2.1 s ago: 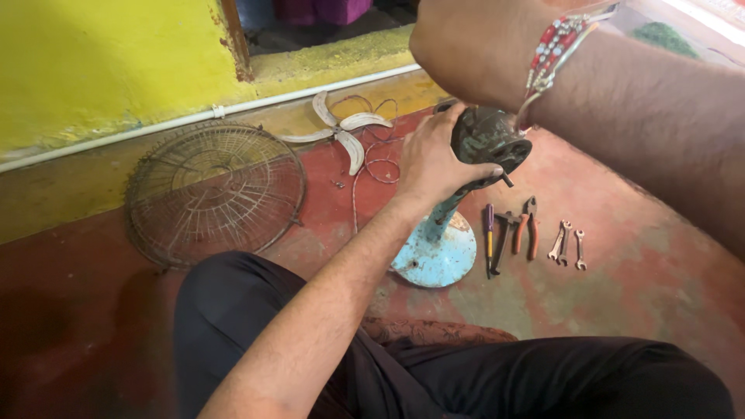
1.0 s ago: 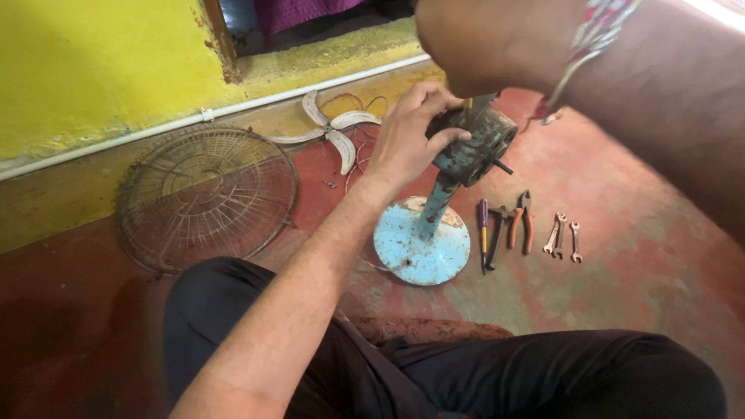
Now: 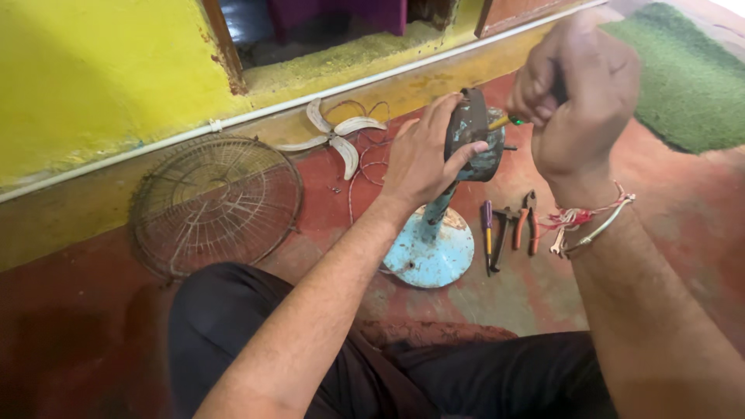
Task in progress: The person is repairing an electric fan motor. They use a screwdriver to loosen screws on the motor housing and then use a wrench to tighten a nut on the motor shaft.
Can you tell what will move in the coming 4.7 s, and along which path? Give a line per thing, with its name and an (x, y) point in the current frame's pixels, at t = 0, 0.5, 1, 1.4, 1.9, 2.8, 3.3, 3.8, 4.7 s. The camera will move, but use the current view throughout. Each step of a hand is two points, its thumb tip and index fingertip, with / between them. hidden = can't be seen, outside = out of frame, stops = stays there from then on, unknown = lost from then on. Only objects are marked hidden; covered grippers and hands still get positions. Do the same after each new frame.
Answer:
green-handled screwdriver: (516, 119) (536, 120) (517, 125) (504, 122) (529, 121) (549, 111) (559, 94) stops
left hand: (484, 149)/(454, 95) (481, 147)/(453, 99) (481, 145)/(455, 98) (480, 142)/(450, 96) (492, 144)/(454, 97) (501, 147)/(448, 100) stops
right hand: (591, 21)/(552, 93) (635, 31)/(585, 86) (607, 48)/(551, 108) (579, 45)/(534, 111) (613, 50)/(570, 116) (650, 19)/(617, 102) (672, 7)/(621, 82) (656, 11)/(620, 81) (650, 14)/(620, 79)

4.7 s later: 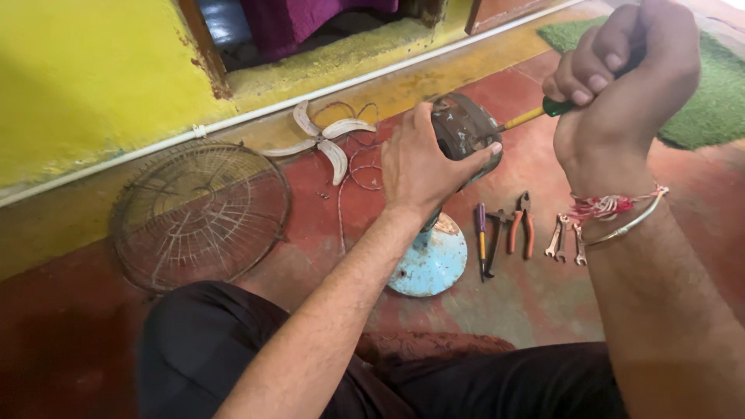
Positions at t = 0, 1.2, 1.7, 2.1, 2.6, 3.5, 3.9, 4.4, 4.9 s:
green-handled screwdriver: (555, 105) (558, 122) (547, 117) (542, 112) (550, 98) (561, 102) (556, 107) (556, 100) (553, 107)
right hand: (658, 9)/(625, 82) (675, 49)/(634, 116) (674, 15)/(625, 89) (659, 10)/(639, 91) outside/(602, 64) (694, 1)/(634, 76) (712, 14)/(632, 79) outside/(631, 74) (683, 4)/(626, 76)

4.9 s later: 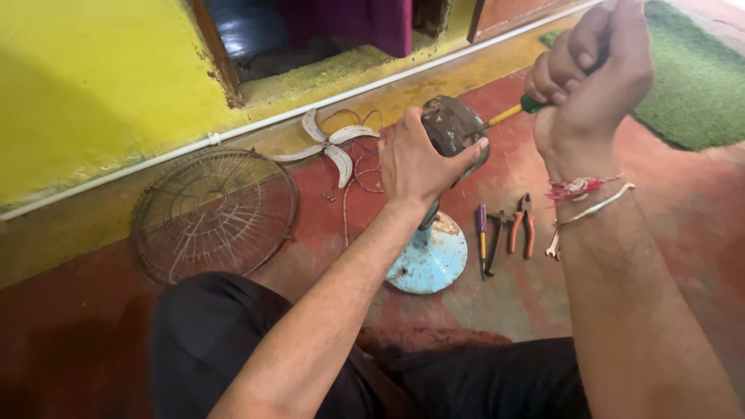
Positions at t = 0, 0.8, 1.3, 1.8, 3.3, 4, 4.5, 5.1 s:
green-handled screwdriver: (531, 104) (530, 104) (516, 108) (521, 106) (527, 119) (532, 124) (531, 120) (524, 110)
right hand: (640, 6)/(595, 73) (623, 10)/(590, 64) (592, 8)/(585, 84) outside/(576, 71) (644, 33)/(598, 104) (654, 46)/(605, 110) (656, 42)/(603, 107) (624, 11)/(600, 92)

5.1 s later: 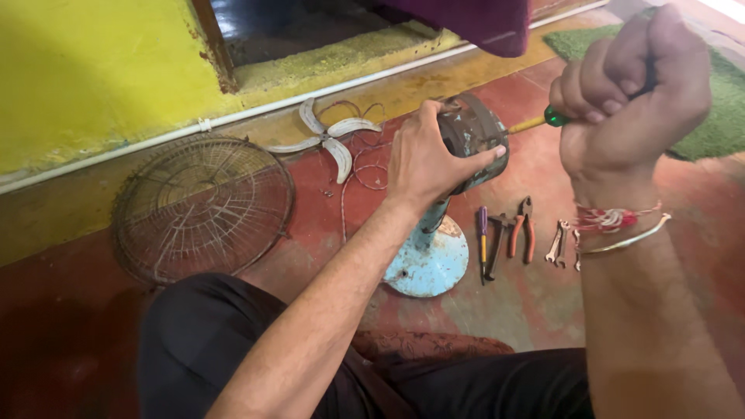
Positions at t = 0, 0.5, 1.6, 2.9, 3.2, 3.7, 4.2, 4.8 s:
green-handled screwdriver: (555, 115) (553, 118) (470, 256) (428, 301) (408, 272) (432, 248) (382, 207) (349, 228)
small metal screw: hidden hidden hidden hidden (388, 266) (404, 237) (360, 204) (342, 197)
left hand: (499, 154)/(447, 109) (498, 156)/(448, 107) (382, 205)/(371, 211) (376, 276)/(370, 261) (391, 259)/(391, 255) (404, 235)/(403, 237) (357, 201)/(357, 206) (312, 198)/(315, 198)
right hand: (679, 17)/(639, 101) (671, 38)/(627, 108) (448, 242)/(454, 255) (372, 308)/(378, 304) (388, 270)/(390, 267) (402, 240)/(406, 235) (356, 202)/(360, 198) (329, 196)/(333, 197)

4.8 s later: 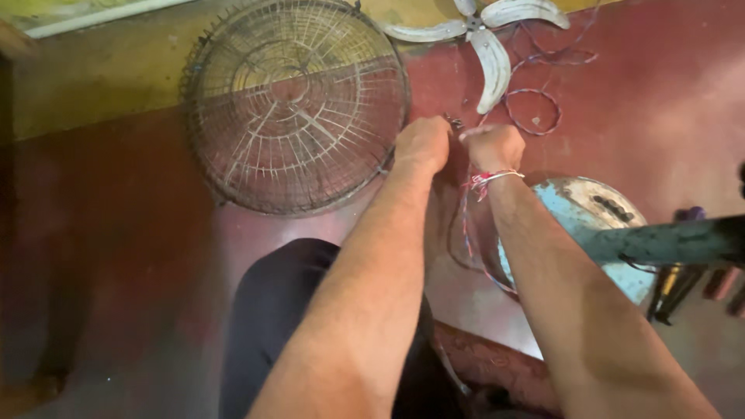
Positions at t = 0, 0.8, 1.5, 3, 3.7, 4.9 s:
green-handled screwdriver: (482, 186) (524, 177) (693, 289) outside outside (662, 359)
blue fan motor on its stand: (663, 242) (663, 242) (663, 242) (741, 203) (709, 190) (701, 195)
small metal screw: (495, 150) (460, 124) hidden hidden hidden hidden
left hand: (444, 134)/(447, 134) (452, 134)/(459, 122) (602, 239)/(613, 225) (743, 228)/(736, 154) (684, 174)/(678, 174) (588, 270)/(588, 238)
right hand: (467, 134)/(471, 136) (536, 106)/(531, 109) (679, 296)/(701, 269) outside (733, 262)/(728, 246) (652, 259)/(666, 246)

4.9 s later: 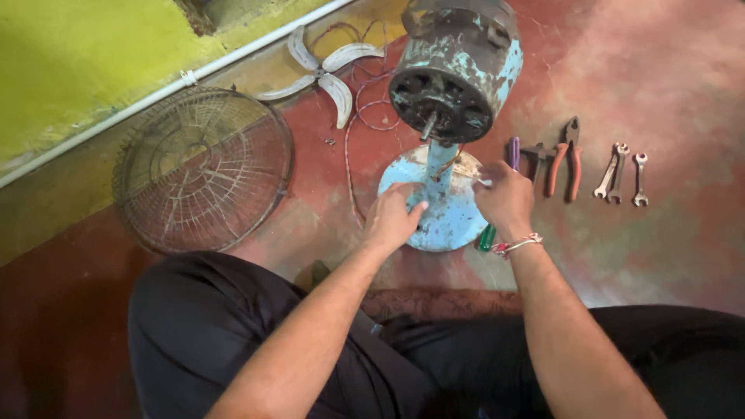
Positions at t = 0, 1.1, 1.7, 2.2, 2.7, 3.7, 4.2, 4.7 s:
left hand: (427, 203)/(421, 182) (437, 183)/(433, 169) (431, 187)/(430, 177) (408, 242)/(402, 233) (410, 240)/(407, 236) (445, 188)/(443, 178) (453, 209)/(459, 178) (445, 147)/(417, 139)
right hand: (479, 184)/(486, 172) (443, 187)/(450, 162) (442, 189)/(451, 168) (450, 194)/(456, 176) (451, 197)/(456, 178) (450, 184)/(452, 160) (501, 138)/(479, 132) (468, 135)/(460, 126)

